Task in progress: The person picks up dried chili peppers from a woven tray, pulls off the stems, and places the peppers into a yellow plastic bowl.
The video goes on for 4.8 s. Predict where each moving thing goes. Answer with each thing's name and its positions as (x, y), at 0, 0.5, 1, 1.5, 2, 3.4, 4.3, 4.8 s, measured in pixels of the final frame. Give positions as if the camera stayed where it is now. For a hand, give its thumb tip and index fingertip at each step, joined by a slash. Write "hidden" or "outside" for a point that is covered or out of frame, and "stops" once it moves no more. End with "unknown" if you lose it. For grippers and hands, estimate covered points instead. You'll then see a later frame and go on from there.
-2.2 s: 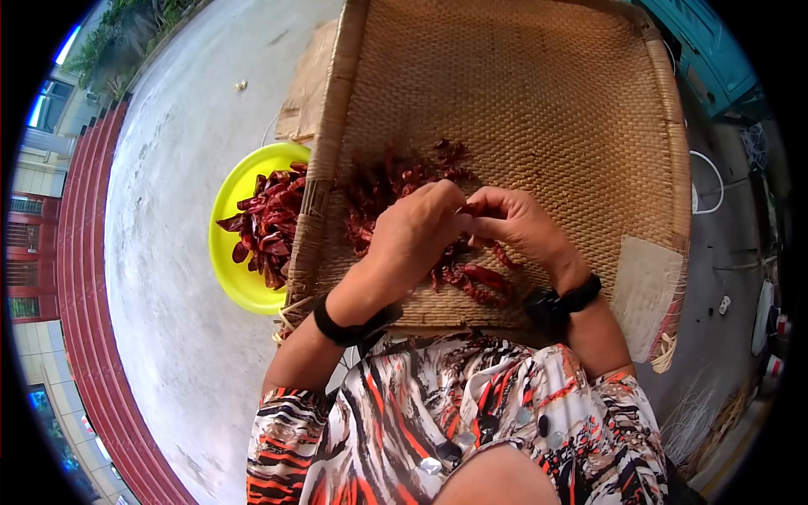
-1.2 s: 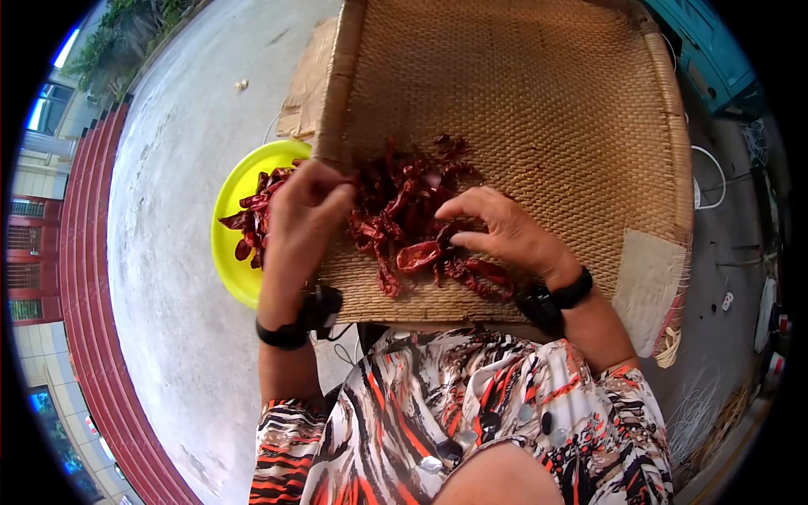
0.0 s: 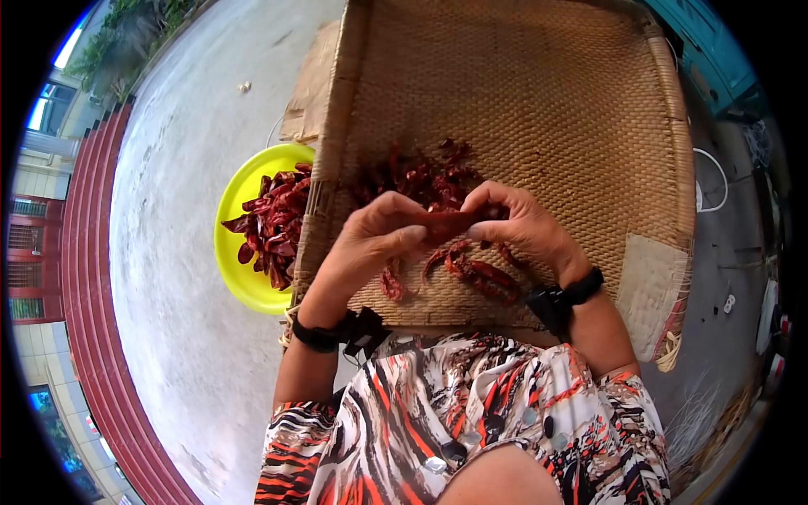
wide dried red chili: (443, 226) (300, 201) hidden hidden hidden hidden hidden hidden
dark red dried chili: hidden (489, 214) (458, 227) (454, 222) (302, 179) hidden hidden hidden
left hand: (424, 228)/(424, 216) (325, 196)/(309, 170) (441, 227)/(444, 232) (443, 224)/(446, 223) (273, 184)/(270, 178) (453, 230)/(448, 210) (271, 197)/(264, 194) (423, 208)/(420, 193)
right hand: (472, 233)/(465, 216) (474, 230)/(468, 214) (472, 234)/(466, 215) (474, 221)/(467, 204) (490, 187)/(482, 177) (504, 179)/(486, 177) (468, 222)/(455, 201) (467, 215)/(461, 205)

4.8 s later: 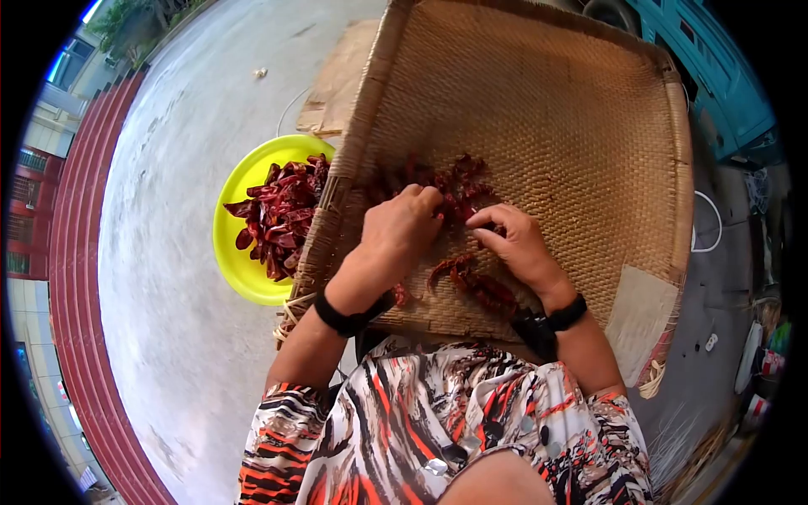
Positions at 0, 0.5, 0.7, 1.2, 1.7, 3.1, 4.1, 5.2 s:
left hand: (437, 218)/(435, 203) (446, 209)/(447, 203) (438, 207)/(434, 200) (417, 208)/(409, 174) (424, 219)/(429, 211) (447, 235)/(451, 220) (418, 206)/(422, 191) (429, 200)/(435, 187)
right hand: (478, 231)/(473, 220) (500, 205)/(503, 179) (507, 201)/(509, 175) (495, 212)/(492, 188) (484, 216)/(479, 192) (465, 247)/(452, 230) (471, 234)/(466, 216) (478, 227)/(472, 215)

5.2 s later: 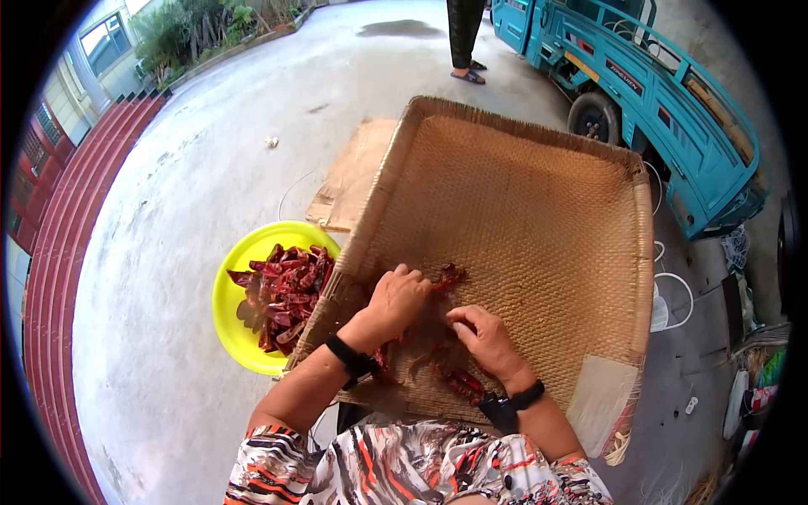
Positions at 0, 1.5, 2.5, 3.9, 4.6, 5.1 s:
left hand: (418, 300)/(423, 290) (390, 302)/(403, 281) (433, 309)/(432, 312) (390, 326)/(392, 303) (445, 334)/(447, 317) (439, 341)/(444, 333)

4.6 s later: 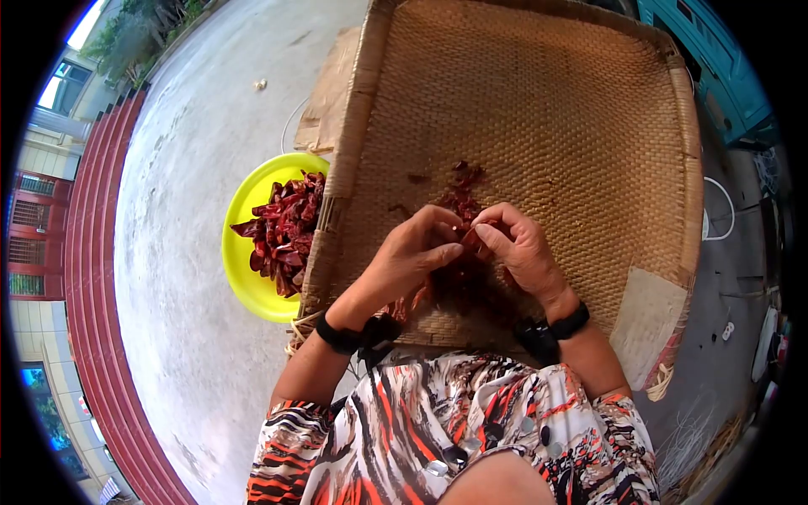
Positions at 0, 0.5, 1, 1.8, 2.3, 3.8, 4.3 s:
bright red dried chili: (472, 240) (464, 250) (298, 200) hidden hidden hidden hidden
slender dried red chili: hidden hidden hidden (449, 250) (451, 259) (291, 207) hidden
left hand: (460, 251)/(460, 230) (453, 261)/(458, 250) (295, 212)/(284, 203) (417, 274)/(427, 262) (444, 269)/(443, 258) (294, 209)/(291, 194) (447, 264)/(441, 251)
right hand: (479, 229)/(474, 223) (477, 231)/(470, 228) (486, 221)/(479, 218) (477, 228)/(475, 223) (460, 263)/(462, 254) (473, 244)/(469, 220) (467, 254)/(464, 234)

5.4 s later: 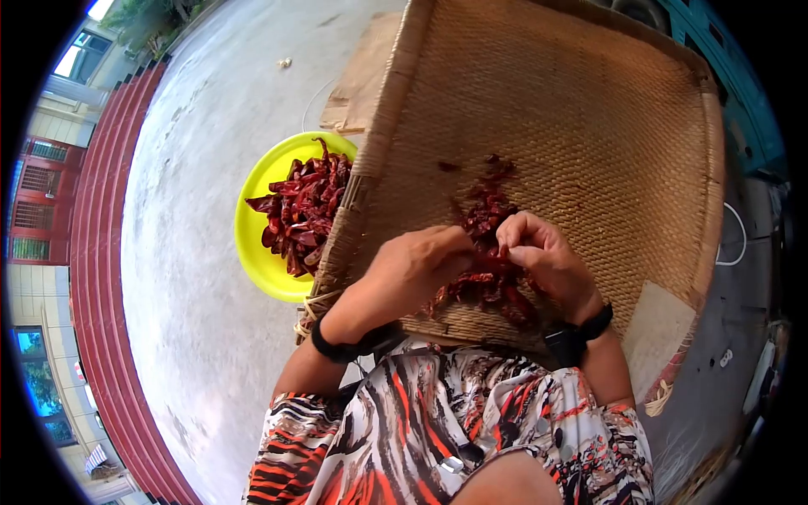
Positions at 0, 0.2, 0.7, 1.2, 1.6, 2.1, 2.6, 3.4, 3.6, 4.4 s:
glossy dried red chili: (489, 261) (420, 224) hidden hidden hidden hidden hidden hidden hidden hidden
orange-red dried chili: hidden hidden hidden hidden (510, 259) (500, 252) (378, 201) hidden hidden hidden
left hand: (466, 260)/(466, 252) (392, 235)/(399, 228) (460, 245)/(467, 190) (487, 253)/(480, 242) (322, 205)/(309, 189) (497, 252)/(487, 242) (375, 199)/(359, 206) (483, 240)/(479, 224) (482, 240)/(479, 224) (320, 185)/(310, 161)
right hand: (513, 251)/(510, 242) (522, 226)/(522, 218) (513, 228)/(514, 220) (504, 242)/(503, 234) (514, 270)/(509, 254) (498, 262)/(504, 248) (537, 215)/(536, 203) (523, 227)/(525, 210) (522, 228)/(522, 202) (529, 213)/(529, 205)

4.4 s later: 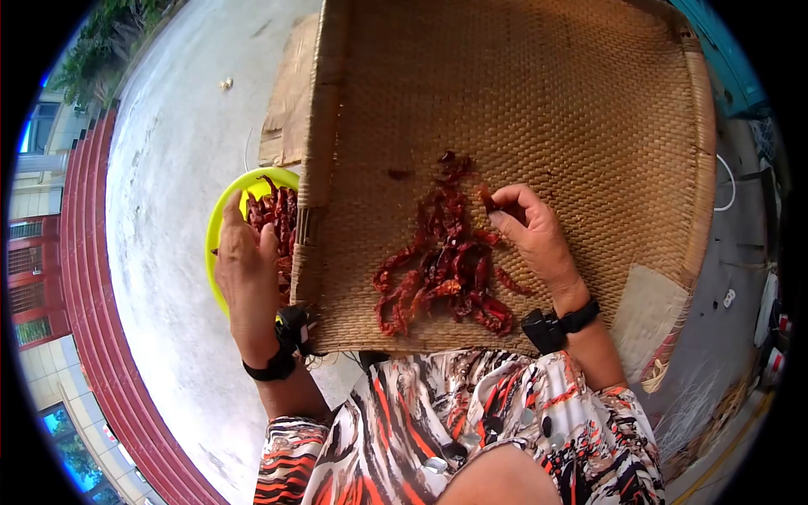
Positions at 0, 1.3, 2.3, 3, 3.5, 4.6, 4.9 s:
long dried red chili: hidden (445, 223) (334, 193) hidden hidden hidden hidden
curved dried red chili: hidden hidden (498, 219) (503, 217) (498, 219) (450, 234) (434, 223)
left hand: (269, 225)/(255, 202) (422, 240)/(412, 224) (328, 218)/(319, 215) (442, 288)/(443, 265) (427, 270)/(408, 262) (439, 249)/(443, 243) (433, 238)/(433, 230)
right hand: (491, 213)/(490, 203) (483, 243)/(479, 220) (501, 222)/(493, 209) (501, 216)/(494, 210) (497, 223)/(491, 214) (465, 236)/(458, 227) (487, 206)/(486, 195)

